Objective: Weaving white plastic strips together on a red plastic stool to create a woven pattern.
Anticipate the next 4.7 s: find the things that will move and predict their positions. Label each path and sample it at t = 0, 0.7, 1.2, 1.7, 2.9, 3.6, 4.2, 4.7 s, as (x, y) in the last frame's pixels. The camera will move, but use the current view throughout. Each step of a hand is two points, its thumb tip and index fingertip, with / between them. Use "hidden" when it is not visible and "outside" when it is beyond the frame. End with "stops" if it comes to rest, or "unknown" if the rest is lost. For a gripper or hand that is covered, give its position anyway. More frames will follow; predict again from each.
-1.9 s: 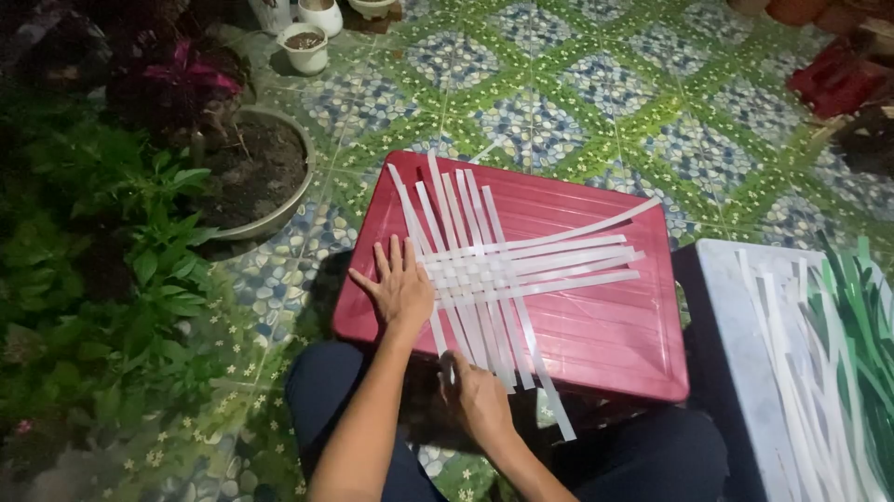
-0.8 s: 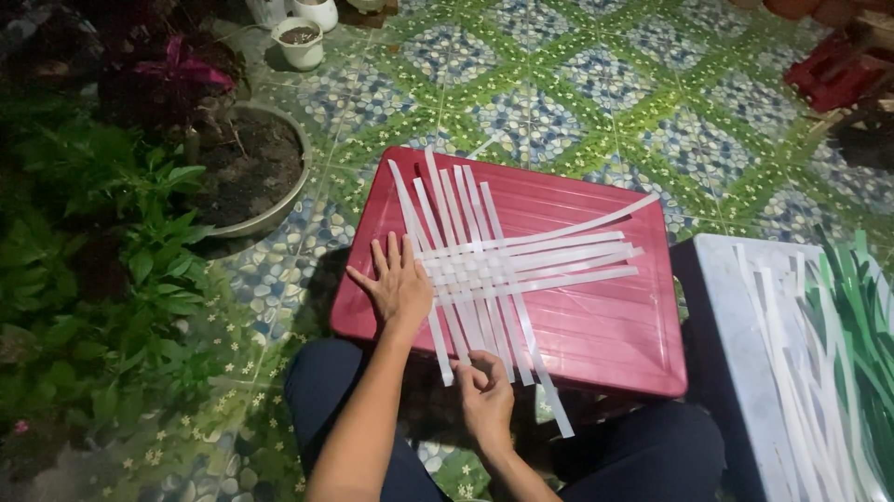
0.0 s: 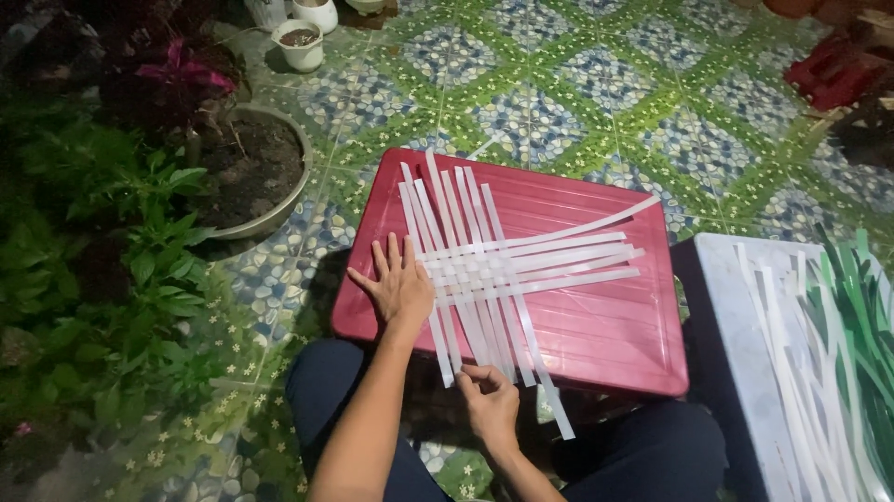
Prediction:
right hand: (462, 375)/(461, 371) (470, 382)/(462, 392) (473, 361)/(478, 368) (458, 368)/(461, 373) (488, 359)/(484, 368) (479, 359)/(481, 367) (483, 361)/(485, 351) (490, 334)/(476, 308)

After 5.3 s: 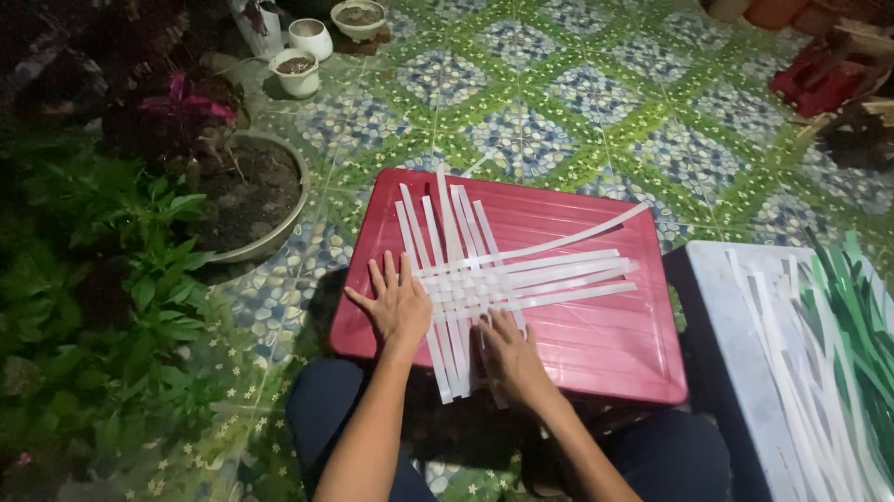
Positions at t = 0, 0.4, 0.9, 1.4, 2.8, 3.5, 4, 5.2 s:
left hand: (413, 282)/(403, 256) (413, 282)/(404, 256) (413, 281)/(404, 256) (413, 282)/(404, 255) (413, 282)/(404, 256) (415, 283)/(409, 274) stops
right hand: (495, 385)/(480, 325) (499, 317)/(502, 293) (493, 308)/(500, 301) (482, 282)/(496, 258) (494, 264)/(500, 257) (473, 272)/(479, 260) (474, 277)/(479, 261) (478, 265)/(477, 263)

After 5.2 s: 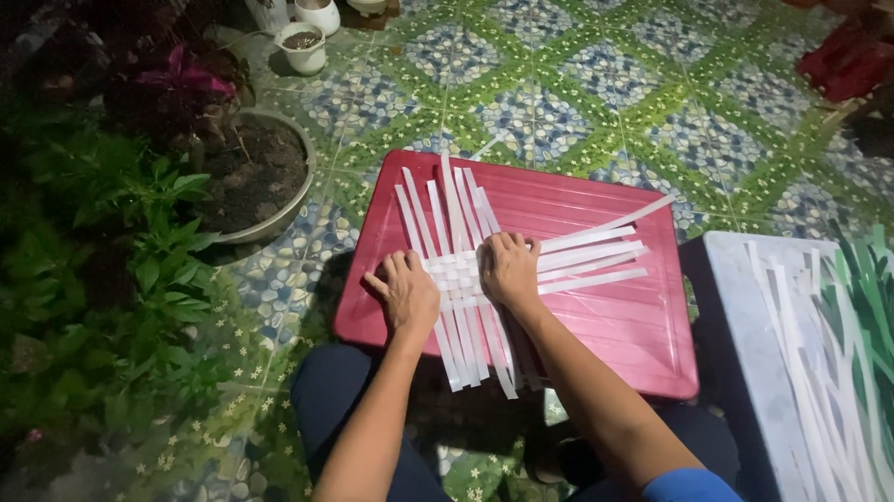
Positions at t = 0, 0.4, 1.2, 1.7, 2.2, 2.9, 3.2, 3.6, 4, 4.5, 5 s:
woven white plastic strips: (475, 276) (474, 276) (480, 280) (462, 281) (458, 279) (458, 279) (456, 281) (461, 281) stops
left hand: (419, 275)/(411, 259) (416, 274)/(407, 249) (533, 376)/(512, 337) (522, 386)/(501, 350) (519, 385)/(501, 350) (499, 407)/(489, 398) (531, 377)/(507, 331) (429, 292)/(432, 283) (408, 290)/(390, 265) (413, 289)/(395, 260) (410, 293)/(401, 276)
right hand: (487, 252)/(486, 250) (488, 254)/(487, 249) (495, 314)/(477, 290) (481, 317)/(456, 276) (477, 302)/(465, 281) (433, 333)/(403, 289) (453, 328)/(403, 286) (456, 316)/(409, 277) (440, 329)/(394, 263) (433, 346)/(403, 266) (438, 345)/(393, 261)

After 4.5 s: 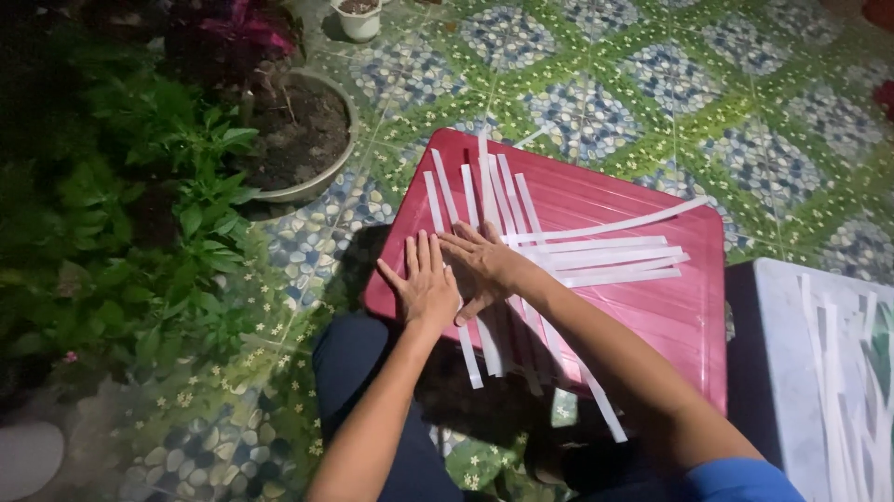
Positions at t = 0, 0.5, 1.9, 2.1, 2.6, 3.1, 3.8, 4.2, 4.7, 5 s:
left hand: (447, 269)/(433, 237) (444, 273)/(435, 253) (448, 272)/(450, 242) stops
right hand: (461, 327)/(440, 244) (466, 328)/(432, 237) (480, 320)/(461, 242) (486, 324)/(464, 244) (475, 321)/(459, 240) (475, 324)/(462, 235) (490, 317)/(477, 235) (490, 312)/(483, 239) (479, 312)/(469, 236) (510, 303)/(474, 244)

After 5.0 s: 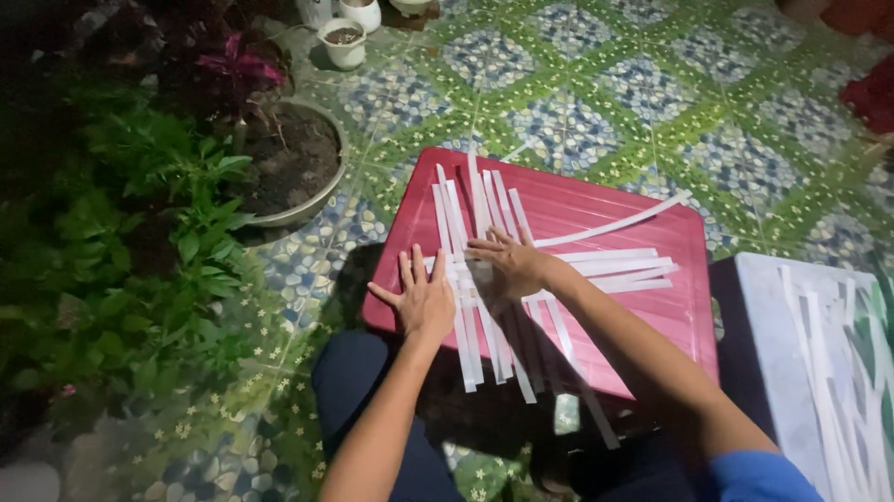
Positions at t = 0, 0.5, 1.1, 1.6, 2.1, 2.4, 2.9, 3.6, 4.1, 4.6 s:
right hand: (503, 309)/(465, 253) (485, 329)/(467, 253) (477, 328)/(465, 252) (475, 328)/(468, 248) (478, 328)/(469, 249) (478, 327)/(468, 251) (476, 328)/(469, 252) (495, 321)/(484, 243) (484, 323)/(470, 249) (492, 324)/(476, 239)

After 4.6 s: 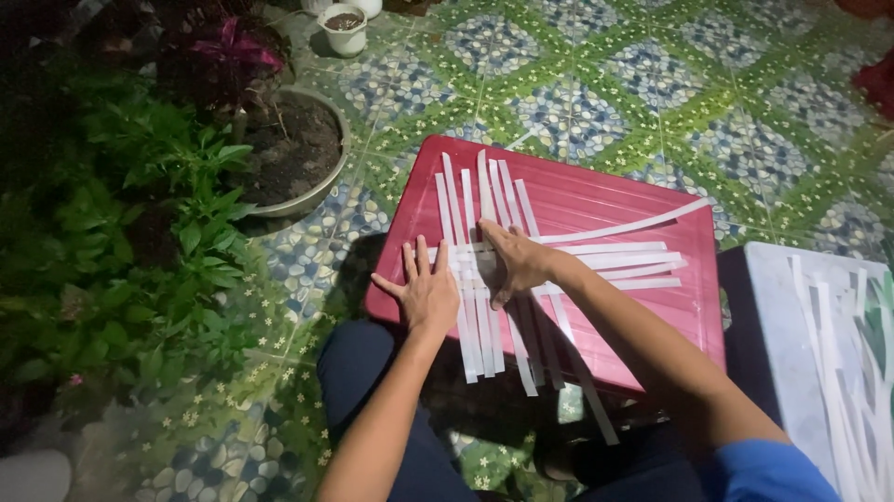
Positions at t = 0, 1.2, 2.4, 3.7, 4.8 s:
left hand: (445, 274)/(445, 243) (446, 275)/(444, 244) (469, 247)/(456, 220) (444, 258)/(440, 232) (437, 259)/(438, 232)
right hand: (497, 315)/(480, 229) (495, 315)/(488, 231) (498, 313)/(501, 232) (463, 340)/(449, 263) (439, 343)/(443, 250)

